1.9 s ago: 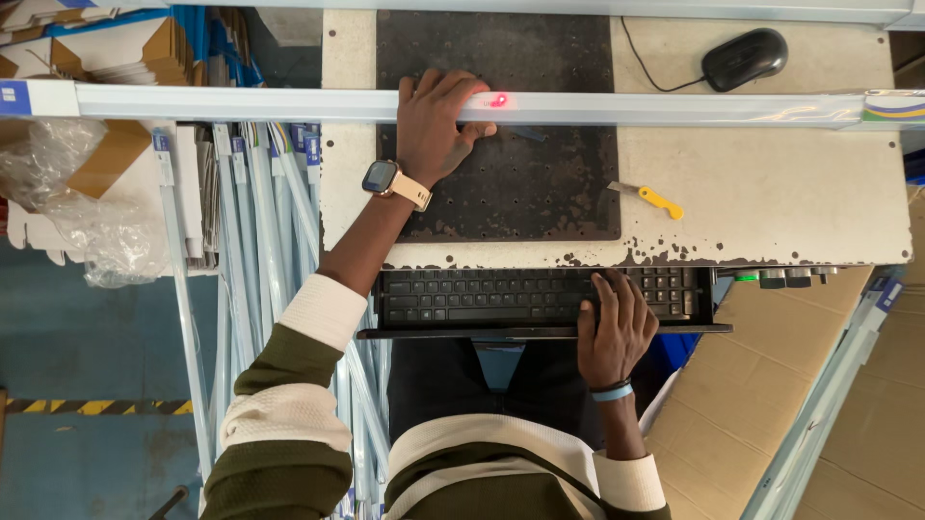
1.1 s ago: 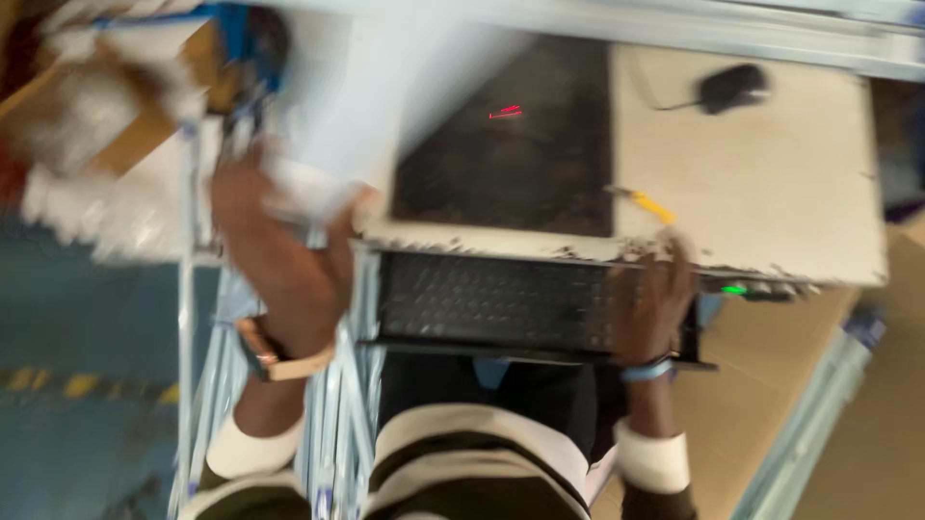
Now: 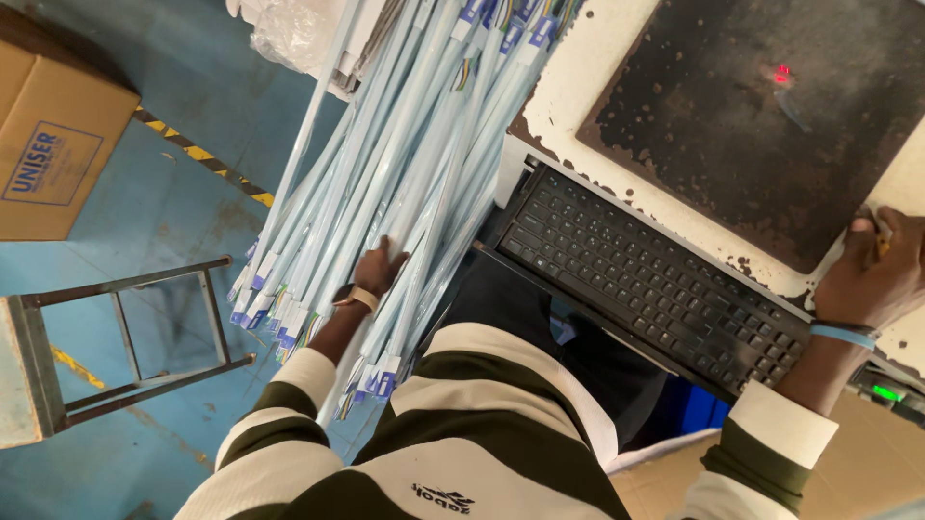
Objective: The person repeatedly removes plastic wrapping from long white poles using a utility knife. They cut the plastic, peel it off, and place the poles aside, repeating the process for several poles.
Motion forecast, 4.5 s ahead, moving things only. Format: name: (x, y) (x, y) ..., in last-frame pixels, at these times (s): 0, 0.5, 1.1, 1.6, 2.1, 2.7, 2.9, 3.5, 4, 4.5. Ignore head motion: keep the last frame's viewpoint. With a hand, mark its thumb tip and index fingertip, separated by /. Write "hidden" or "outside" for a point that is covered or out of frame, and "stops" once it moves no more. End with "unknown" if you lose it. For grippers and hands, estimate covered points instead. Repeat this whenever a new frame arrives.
long white wrapped pole: hidden hidden outside outside (768, 154) (698, 170) (690, 164) (687, 175) stops
yellow utility knife: (883, 243) (871, 244) hidden hidden (869, 264) (746, 259) (731, 247) (710, 254) (728, 229) (717, 230)
left hand: (415, 247)/(386, 225) (416, 84)/(378, 39) outside (836, 25)/outside (703, 149)/(757, 117) (732, 180)/(711, 191) (721, 183)/(721, 166) (693, 199)/(717, 169) (698, 198)/(720, 171) (691, 199)/(716, 173)
right hand: (863, 226)/(878, 223) (857, 228)/(868, 239) (849, 218)/(861, 220) (847, 210)/(857, 215) (874, 229)/(881, 231) (749, 231)/(754, 228) (736, 221)/(752, 217) (716, 221)/(718, 232) (732, 197)/(737, 206) (722, 197)/(725, 214)

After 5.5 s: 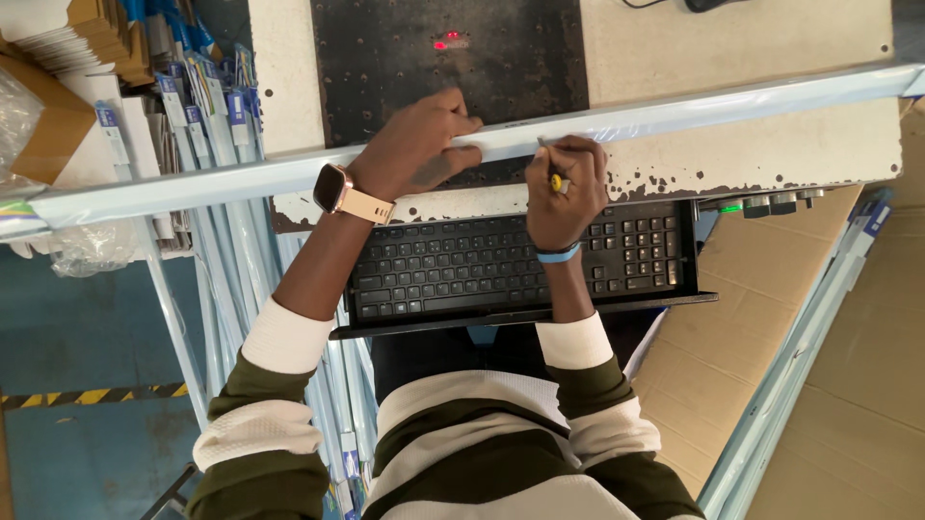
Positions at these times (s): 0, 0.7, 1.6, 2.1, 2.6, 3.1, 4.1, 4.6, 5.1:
yellow utility knife: (554, 176) (543, 172) (557, 152) hidden hidden hidden hidden hidden hidden
right hand: (540, 150)/(547, 157) (530, 145)/(540, 158) (540, 135)/(539, 130) (509, 132)/(508, 133) (550, 121)/(547, 128) (530, 152)/(527, 148) (513, 149)/(507, 147) (534, 146)/(526, 146) (552, 144)/(544, 143)

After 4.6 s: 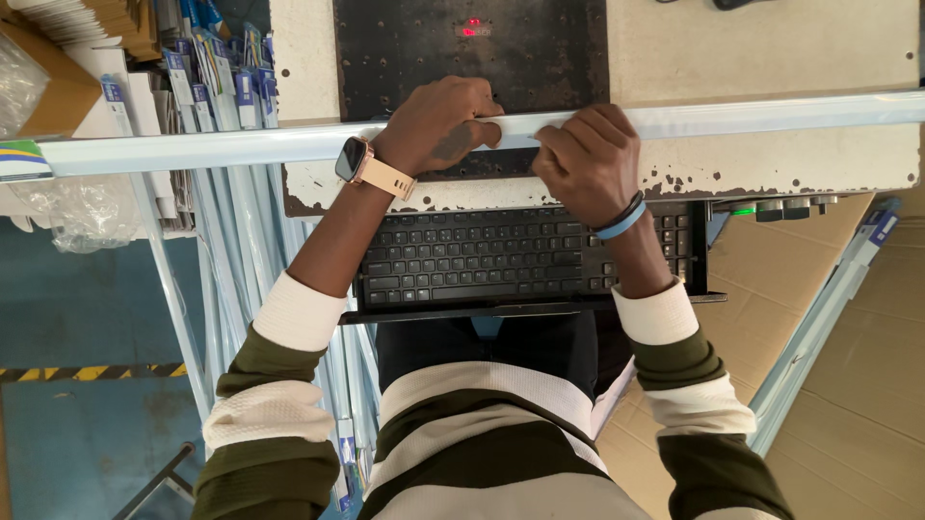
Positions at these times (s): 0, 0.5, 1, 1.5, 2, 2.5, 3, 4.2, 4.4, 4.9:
yellow utility knife: hidden hidden hidden (597, 151) (576, 167) (571, 169) (599, 108) (571, 125) (574, 126) (564, 119)
left hand: (495, 135)/(499, 128) (491, 136)/(497, 129) (501, 135)/(498, 124) (526, 144)/(525, 113) (537, 137)/(537, 117) (533, 126)/(529, 110) (532, 119)/(525, 109) (524, 155)/(547, 74) (511, 147)/(512, 101) (509, 133)/(510, 113)
right hand: (552, 140)/(544, 139) (570, 139)/(563, 137) (572, 131)/(569, 124) (574, 129)/(577, 117) (571, 132)/(574, 125) (563, 139)/(568, 132) (591, 74)/(588, 85) (521, 116)/(543, 111) (530, 113)/(545, 112) (515, 114)/(532, 98)

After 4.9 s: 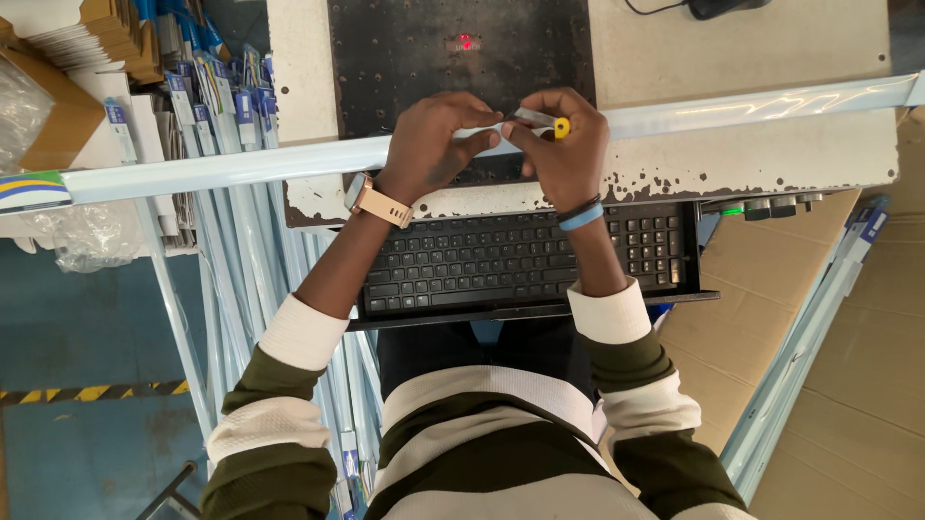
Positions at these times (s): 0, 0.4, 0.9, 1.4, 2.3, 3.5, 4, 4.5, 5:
long white wrapped pole: (487, 140) (486, 138) (488, 138) (490, 138) (488, 139) (444, 83) (436, 41) stops
yellow utility knife: (551, 124) (560, 125) (576, 124) (591, 123) (548, 57) stops
left hand: (500, 141)/(501, 121) (498, 137)/(501, 117) (491, 136)/(494, 120) (494, 130)/(494, 127) (495, 129)/(498, 123) (452, 108)/(445, 65) (461, 64)/(446, 17) (457, 59)/(440, 21) (457, 61)/(442, 23)
right hand: (506, 123)/(522, 107) (517, 124)/(526, 100) (518, 137)/(525, 124) (564, 83)/(580, 45) (524, 120)/(516, 118) (550, 102)/(561, 56) (511, 63)/(528, 13) stops

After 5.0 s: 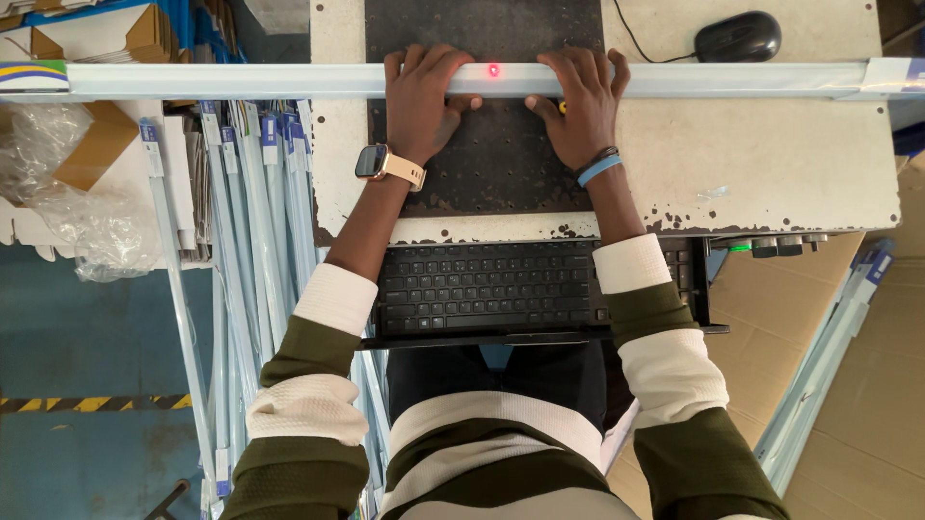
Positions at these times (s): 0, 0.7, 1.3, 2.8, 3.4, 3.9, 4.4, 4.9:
right hand: (526, 100)/(543, 60) (578, 282)/(586, 271) (573, 316)/(583, 292) (582, 307)/(591, 286) stops

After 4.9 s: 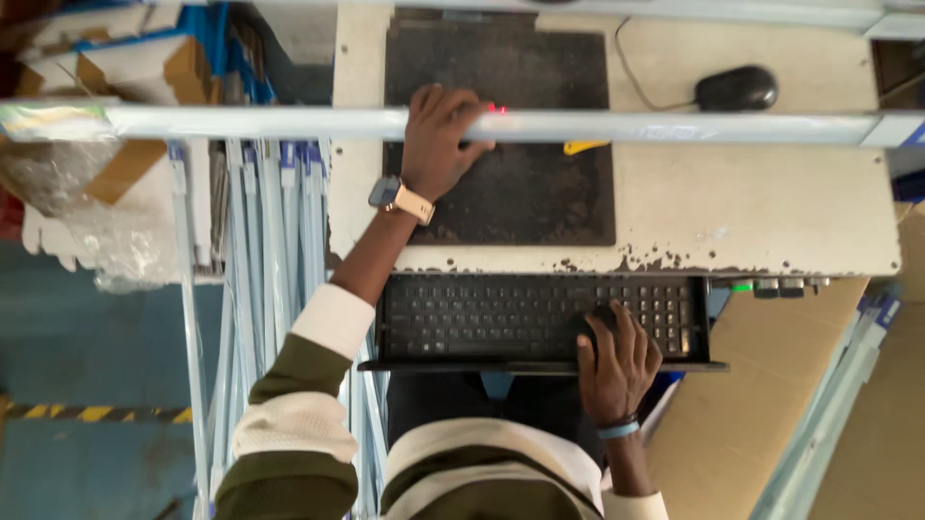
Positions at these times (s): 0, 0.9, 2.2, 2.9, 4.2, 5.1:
long white wrapped pole: (484, 126) (137, 374) hidden hidden hidden hidden
long white wrapped pole: hidden hidden (489, 1) (496, 56) (520, 203) (515, 207)
yellow utility knife: (581, 146) (579, 158) (592, 168) (565, 174) (565, 248) (548, 238)
left hand: (491, 147)/(485, 111) (133, 354)/(76, 349) outside (521, 47)/(531, 11) (529, 220)/(528, 187) (518, 220)/(532, 193)
right hand: (582, 338)/(592, 317) (577, 165)/(578, 154) (591, 186)/(594, 163) (553, 178)/(571, 158) (551, 227)/(558, 230) (531, 217)/(542, 224)

